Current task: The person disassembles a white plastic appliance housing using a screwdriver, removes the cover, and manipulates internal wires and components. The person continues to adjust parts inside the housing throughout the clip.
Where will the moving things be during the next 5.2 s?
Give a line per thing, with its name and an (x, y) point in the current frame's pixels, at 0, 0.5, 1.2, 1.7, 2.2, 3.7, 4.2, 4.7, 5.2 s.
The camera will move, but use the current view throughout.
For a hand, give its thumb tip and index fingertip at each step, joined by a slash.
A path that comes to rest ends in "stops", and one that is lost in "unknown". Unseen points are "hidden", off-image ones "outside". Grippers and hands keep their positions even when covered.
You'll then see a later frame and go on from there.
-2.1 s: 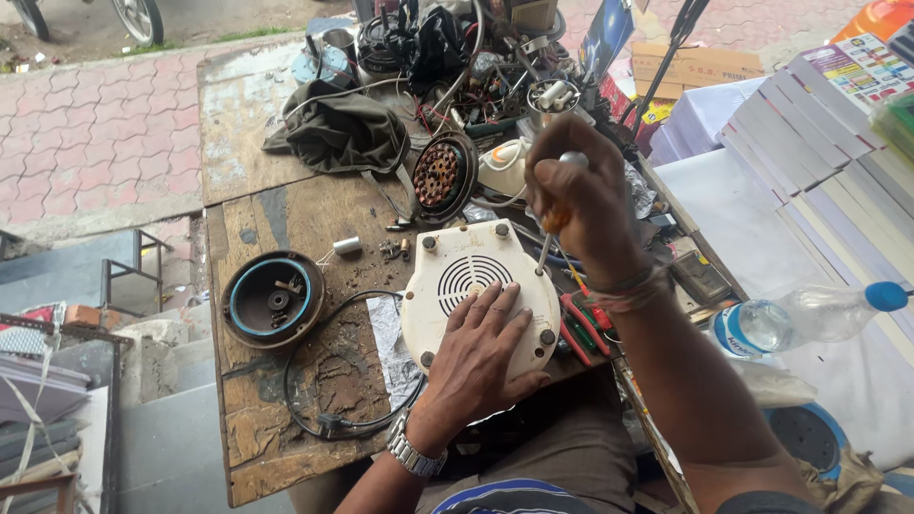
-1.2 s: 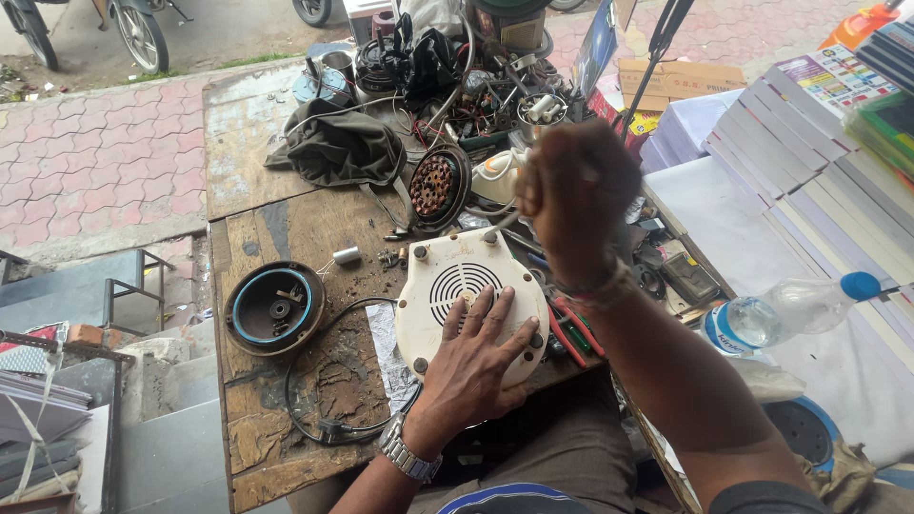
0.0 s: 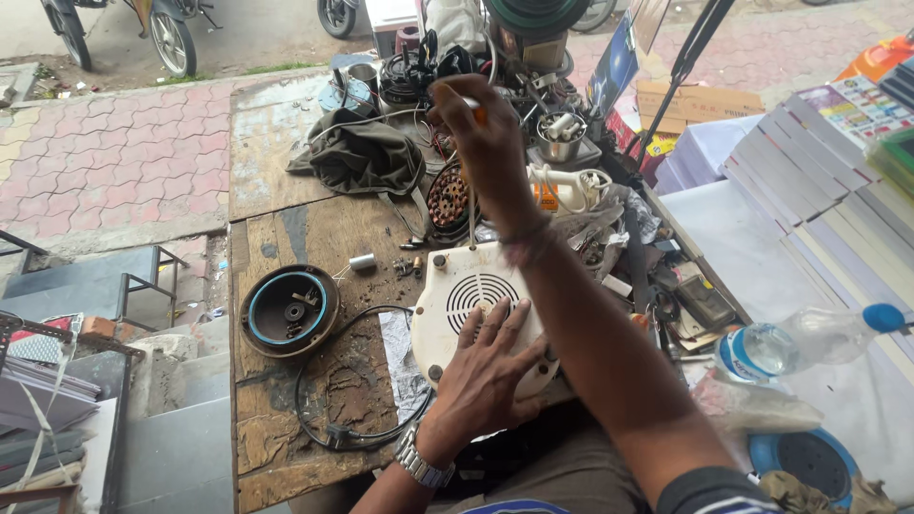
orange-handled screwdriver: (476, 143) (474, 177) (490, 175) (490, 177) (478, 175) (484, 172) (486, 180) (496, 175) (487, 174)
right hand: (445, 96)/(438, 101) (441, 123)/(435, 124) (479, 150)/(486, 142) (472, 174)/(470, 167) (435, 171)/(439, 144) (464, 147)/(476, 136) (452, 188)/(429, 157) (480, 141)/(488, 112) (481, 146)/(501, 134)

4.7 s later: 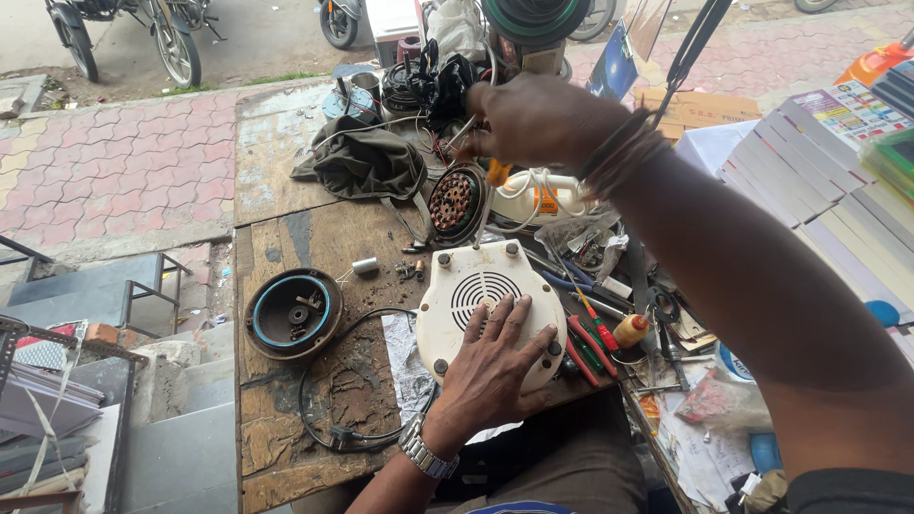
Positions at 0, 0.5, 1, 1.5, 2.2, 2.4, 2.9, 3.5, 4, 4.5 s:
right hand: (479, 143)/(488, 114) (481, 147)/(500, 136) (461, 169)/(439, 152) (475, 182)/(446, 143) (456, 176)/(437, 147) (489, 136)/(510, 113) (478, 142)/(483, 133) (465, 174)/(452, 133) (498, 156)/(524, 122) (486, 158)/(492, 146)

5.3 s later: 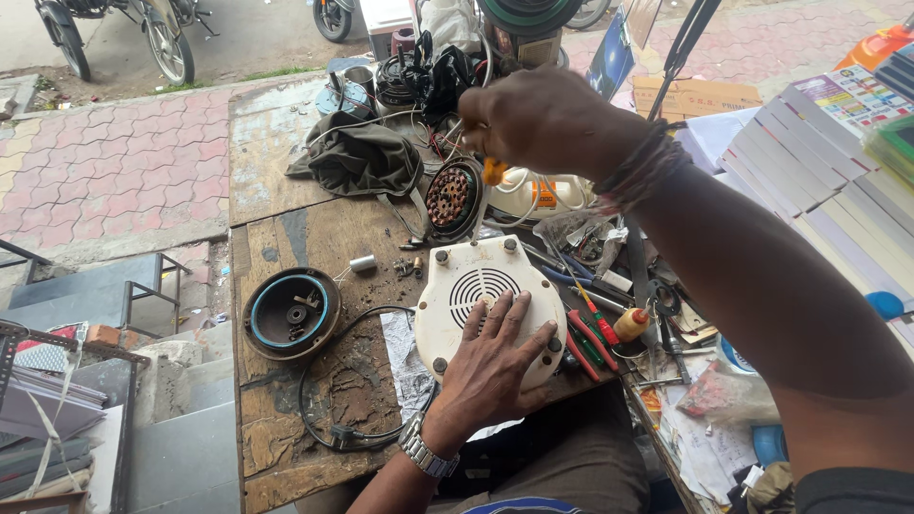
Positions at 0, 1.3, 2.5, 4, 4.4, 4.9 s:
orange-handled screwdriver: (491, 176) (480, 178) (392, 230) hidden (452, 368) (445, 368)
left hand: (550, 397)/(552, 325) (551, 395)/(551, 322) (551, 395)/(553, 323) (512, 399)/(469, 347) (488, 405)/(437, 330) (490, 406)/(447, 336)
right hand: (475, 146)/(481, 128) (475, 171)/(438, 157) (376, 244)/(374, 207) (552, 208)/(527, 233) (492, 310)/(483, 328) (483, 322)/(456, 324)

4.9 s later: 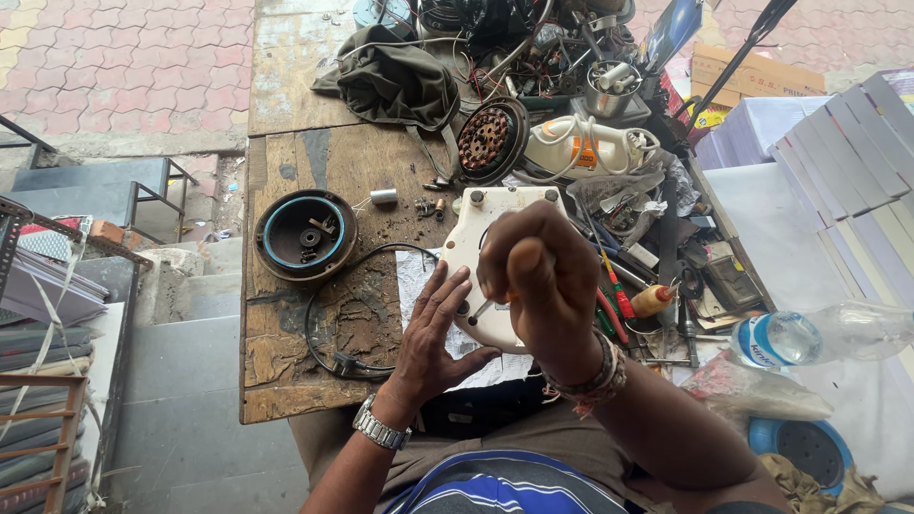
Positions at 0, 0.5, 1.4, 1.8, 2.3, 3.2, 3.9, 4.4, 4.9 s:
orange-handled screwdriver: (484, 306) (468, 295) (467, 251) (469, 279) (471, 311) (463, 283) (457, 277) (452, 271) (462, 301)
white plastic appliance housing: (503, 266) (522, 262) (513, 274) (519, 280) (510, 283) (515, 271) (521, 295) (514, 297) (509, 292)
left hand: (501, 357)/(468, 282) (488, 350)/(475, 313) (493, 363)/(465, 301) (497, 365)/(477, 307) (475, 330)/(488, 320) (472, 321)/(480, 305) (491, 335)/(485, 305) (479, 328)/(478, 322) (475, 322)/(467, 326)
right hand: (535, 261)/(499, 262) (419, 277)/(415, 271) (437, 272)/(457, 293) (477, 261)/(503, 284) (437, 219)/(438, 269) (439, 243)/(420, 255) (458, 303)/(479, 286) (463, 314)/(442, 311) (462, 353)/(436, 286)

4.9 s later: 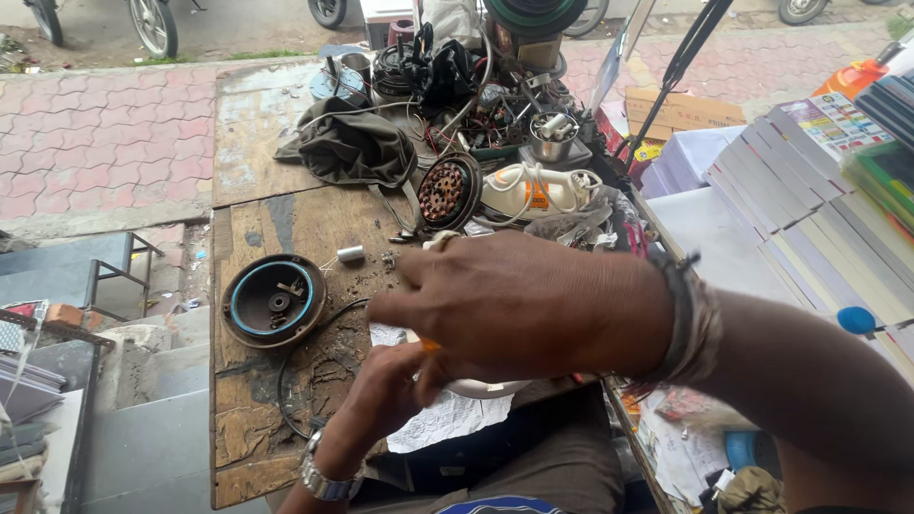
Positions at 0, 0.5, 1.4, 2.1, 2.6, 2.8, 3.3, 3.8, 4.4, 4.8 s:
orange-handled screwdriver: (430, 346) (419, 349) (422, 296) (424, 307) (448, 351) (490, 331) (560, 299) (604, 343) (658, 329) (575, 350)
white plastic appliance housing: (483, 328) (483, 327) (483, 320) (482, 322) (481, 307) stops
left hand: (453, 362)/(445, 366) (458, 368)/(451, 362) (452, 364)/(453, 355) (456, 369)/(449, 359) (457, 366)/(453, 353) (467, 373)/(455, 357) (445, 369)/(437, 333) (446, 364)/(434, 356) (389, 339)/(392, 330) (342, 322)/(360, 333)
right hand: (434, 397)/(405, 333) (433, 343)/(442, 321) (423, 351)/(421, 327) (413, 355)/(365, 368) (430, 391)/(398, 311) (459, 335)/(476, 313) (593, 303)/(563, 293) (601, 361)/(605, 339) (672, 352)/(707, 339) (604, 358)/(657, 313)

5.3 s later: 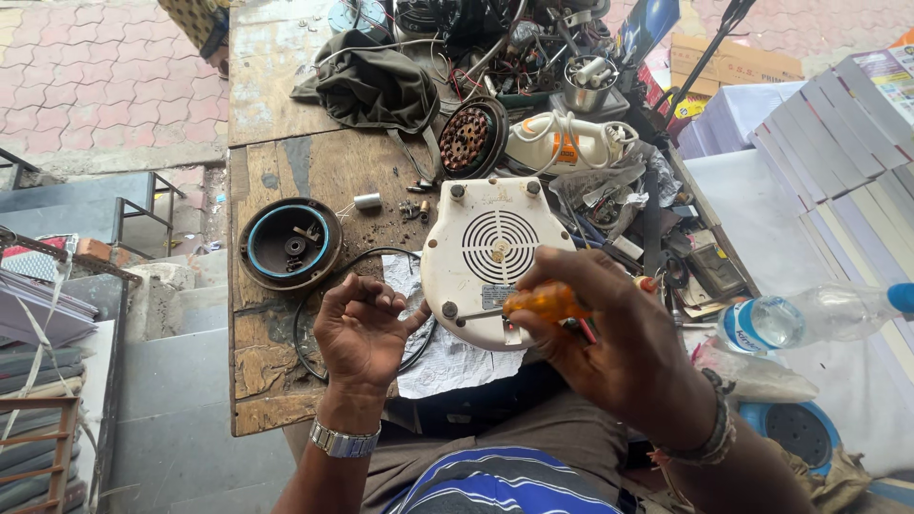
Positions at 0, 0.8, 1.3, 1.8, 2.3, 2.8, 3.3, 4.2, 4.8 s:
orange-handled screwdriver: (528, 306) (480, 283) (493, 304) (488, 276) (530, 262) (732, 264) (674, 272) (623, 252) (635, 255)
left hand: (346, 277)/(365, 290) (339, 280)/(366, 290) (334, 283)/(360, 293) (333, 287)/(359, 295) (344, 284)/(369, 278) (445, 276)/(431, 246) (444, 275)/(430, 251) (445, 281)/(431, 258) (444, 282)/(431, 259)
right hand: (520, 327)/(544, 258) (456, 321)/(455, 296) (475, 327)/(461, 298) (464, 312)/(459, 287) (484, 304)/(481, 272) (645, 278)/(646, 265) (602, 295)/(607, 282) (578, 293)/(582, 273) (597, 299)/(590, 266)

